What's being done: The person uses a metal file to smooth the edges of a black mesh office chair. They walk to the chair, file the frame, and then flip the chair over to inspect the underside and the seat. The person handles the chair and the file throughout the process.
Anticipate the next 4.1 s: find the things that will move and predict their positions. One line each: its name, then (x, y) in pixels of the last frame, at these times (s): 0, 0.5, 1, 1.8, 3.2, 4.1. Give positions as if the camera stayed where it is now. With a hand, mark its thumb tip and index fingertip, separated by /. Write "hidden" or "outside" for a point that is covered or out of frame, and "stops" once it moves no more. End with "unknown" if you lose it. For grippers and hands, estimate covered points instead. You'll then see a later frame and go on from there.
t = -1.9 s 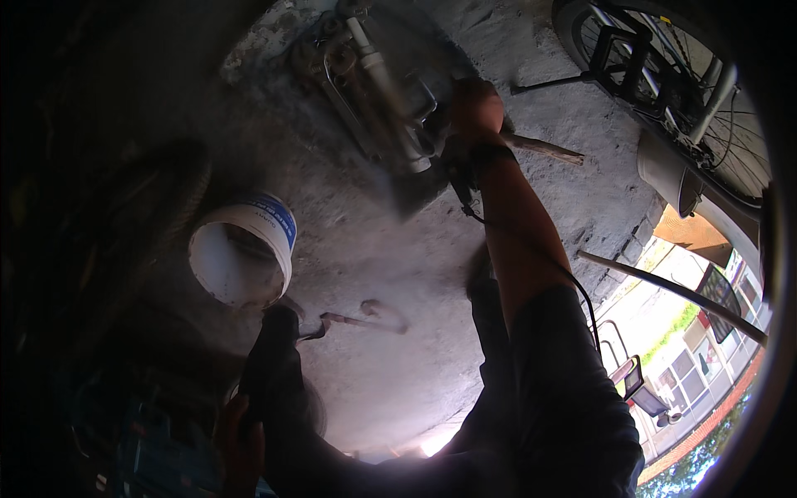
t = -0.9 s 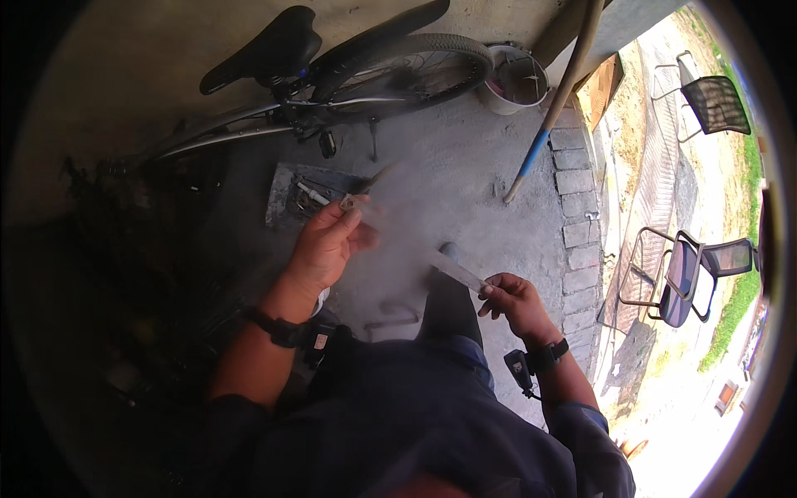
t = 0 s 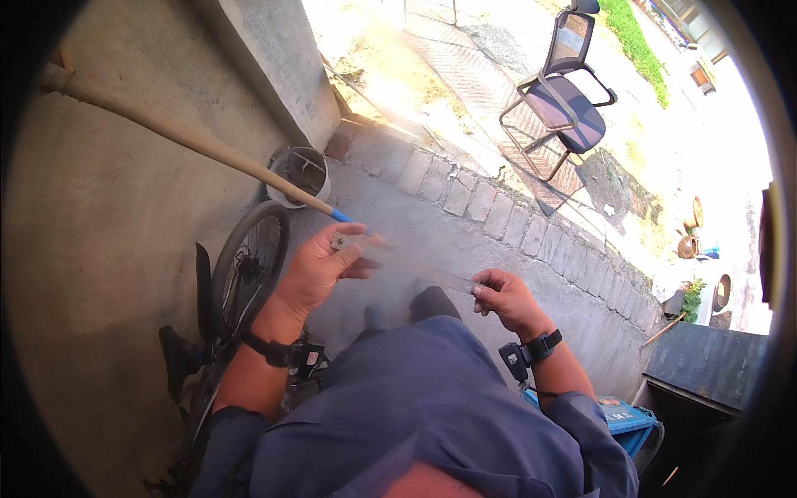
flat steel ruler-like strip: (408, 264) (481, 140) (467, 40) outside outside outside
left hand: (357, 245)/(364, 232) (424, 110)/(428, 112) (418, 32)/(421, 39) outside outside outside
right hand: (477, 289)/(471, 286) (542, 167)/(537, 172) (519, 46)/(517, 52) outside outside outside

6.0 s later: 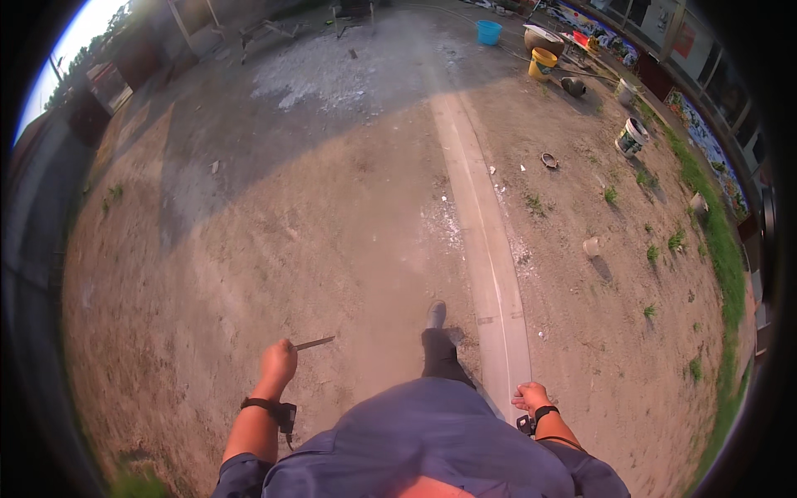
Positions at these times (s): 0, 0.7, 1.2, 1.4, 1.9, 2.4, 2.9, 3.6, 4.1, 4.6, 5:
flat steel ruler-like strip: (311, 344) (347, 194) (370, 88) (373, 84) (388, 50) (399, 26) (408, 20) (407, 2) (400, 1) outside outside
left hand: (295, 350)/(291, 351) (336, 190)/(331, 193) (362, 87)/(357, 89) (366, 81)/(361, 83) (384, 49)/(380, 50) (395, 25)/(392, 26) (405, 18)/(402, 19) (405, 1)/(403, 1) (397, 0)/(396, 1) outside outside
right hand: (519, 386)/(518, 388) (506, 181)/(505, 186) (501, 130)/(501, 135) (487, 92)/(487, 96) (485, 64)/(486, 68) (483, 46)/(484, 49) (471, 22)/(471, 24) (463, 9)/(463, 11) outside/(440, 0) outside outside

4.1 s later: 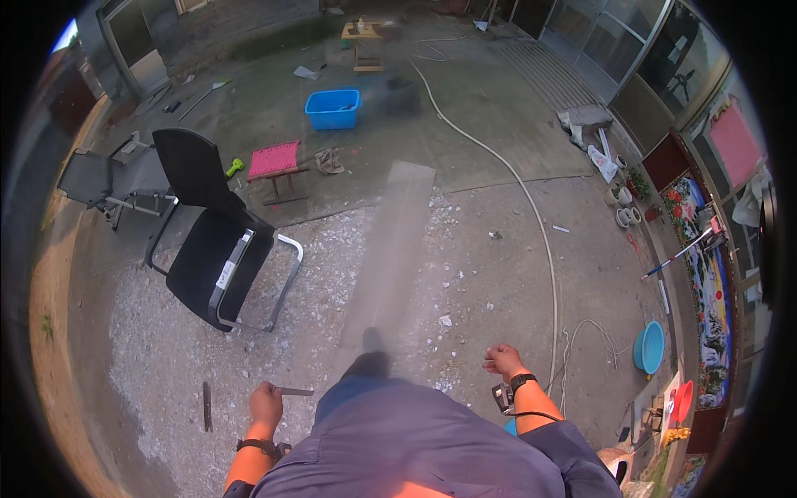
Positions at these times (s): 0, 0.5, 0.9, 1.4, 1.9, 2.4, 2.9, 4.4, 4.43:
flat steel ruler-like strip: (293, 391) (311, 211) (296, 153) (255, 144) (250, 138) (254, 117) (248, 112) (236, 137) (235, 138)
pink woven folding stool: (275, 162) (275, 162) (275, 162) (275, 162) (275, 162) (275, 162) (275, 162) (318, 151) (319, 151)
left hand: (278, 389)/(273, 390) (287, 214)/(286, 219) (281, 158)/(280, 164) (248, 142)/(247, 144) (247, 131)/(246, 137) (256, 149)/(260, 156) (260, 158)/(265, 166) (304, 153)/(303, 160) (304, 152)/(303, 159)
right hand: (488, 349)/(487, 350) (415, 183)/(416, 186) (318, 140)/(311, 143) (265, 140)/(260, 148) (259, 135)/(258, 139) (251, 116)/(254, 119) (243, 109)/(246, 113) (228, 132)/(230, 135) (228, 133)/(230, 137)

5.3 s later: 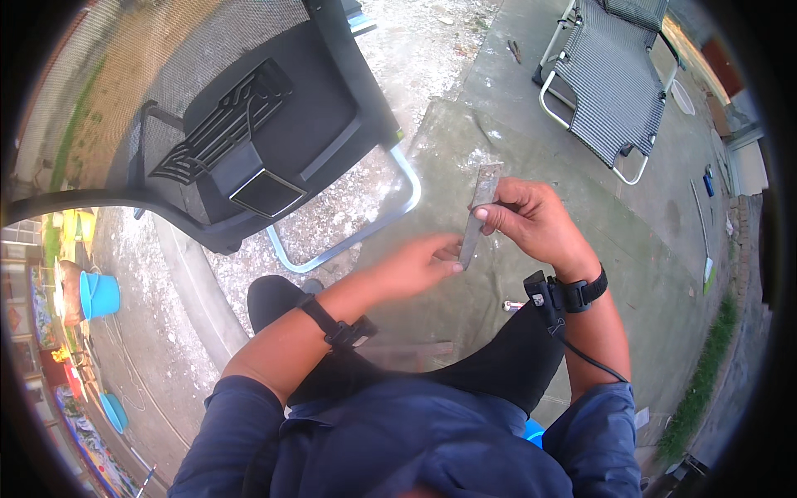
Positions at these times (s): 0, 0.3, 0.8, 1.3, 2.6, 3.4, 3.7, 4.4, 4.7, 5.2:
flat steel ruler-like strip: (477, 217) (436, 247) (272, 81) outside (305, 14) (314, 19) hidden hidden hidden hidden
left hand: (462, 266)/(464, 248) (433, 287)/(436, 269) (294, 123)/(293, 108) (291, 16)/(292, 24) (325, 10)/(316, 4) (325, 17)/(322, 7) (326, 20)/(327, 12) (332, 9)/(332, 14) outside/(328, 10) (313, 19)/(323, 14)
right hand: (480, 212)/(500, 223) (427, 256)/(437, 262) (373, 175)/(371, 148) (389, 78)/(383, 72) (378, 67)/(372, 61) (378, 64)/(372, 62) (378, 65)/(373, 63) (386, 67)/(381, 65) stops

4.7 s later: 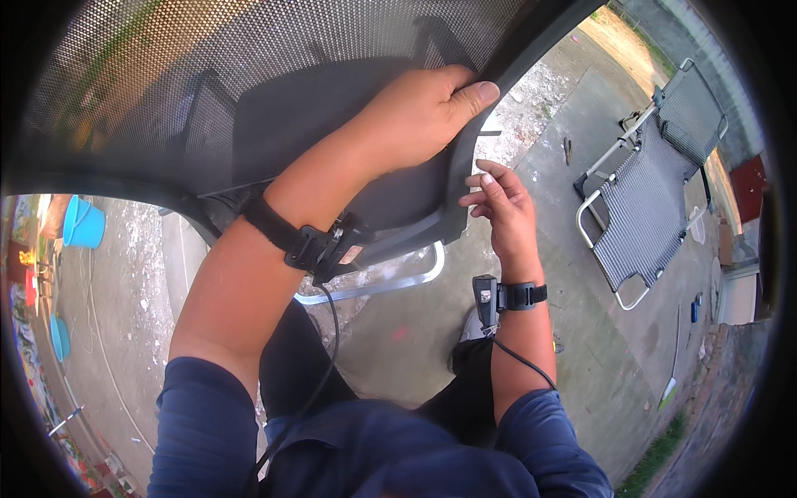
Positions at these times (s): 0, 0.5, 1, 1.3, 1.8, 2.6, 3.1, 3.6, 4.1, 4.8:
left hand: (485, 94)/(473, 98) (455, 102)/(463, 96) (461, 89)/(467, 84) (478, 61)/(482, 59) (503, 15)/(500, 17) (484, 30)/(490, 26) (465, 80)/(470, 65) (457, 72)/(454, 69) (461, 75)/(460, 68) (457, 74)/(460, 65)
right hand: (486, 178)/(479, 165) (491, 180)/(483, 166) (492, 184)/(486, 169) (491, 184)/(485, 170) (484, 182)/(478, 167) (487, 186)/(481, 170) (480, 189)/(473, 173) (474, 194)/(469, 175) (398, 187)/(431, 159) (436, 166)/(434, 151)

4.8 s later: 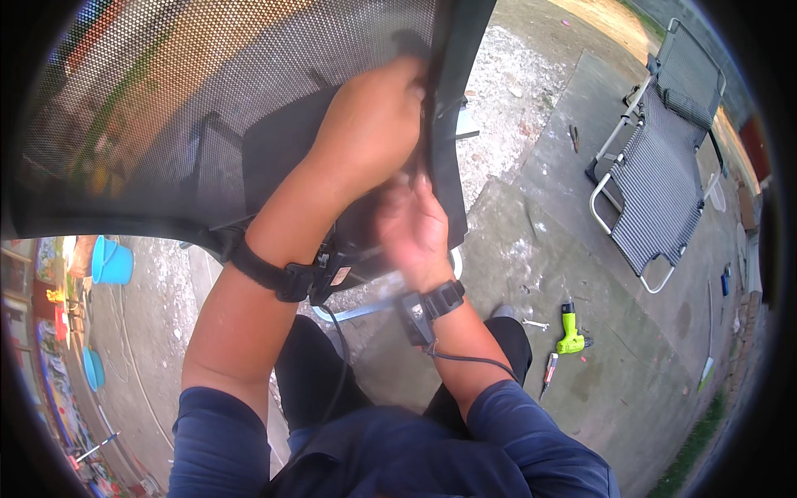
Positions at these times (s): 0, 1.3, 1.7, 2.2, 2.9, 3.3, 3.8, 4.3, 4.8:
flat steel ruler-like strip: (417, 139) (364, 109) (430, 222) (425, 254) (424, 256) (442, 272) (449, 273) stops
left hand: (414, 87)/(418, 77) (371, 153)/(375, 142) (432, 257)/(443, 245) (443, 288)/(445, 254) (432, 282)/(437, 279) (442, 294)/(447, 289) stops
right hand: (423, 176)/(420, 162) (420, 211)/(407, 195) (476, 285)/(464, 268) (472, 307)/(471, 288) (454, 298)/(454, 289) stops

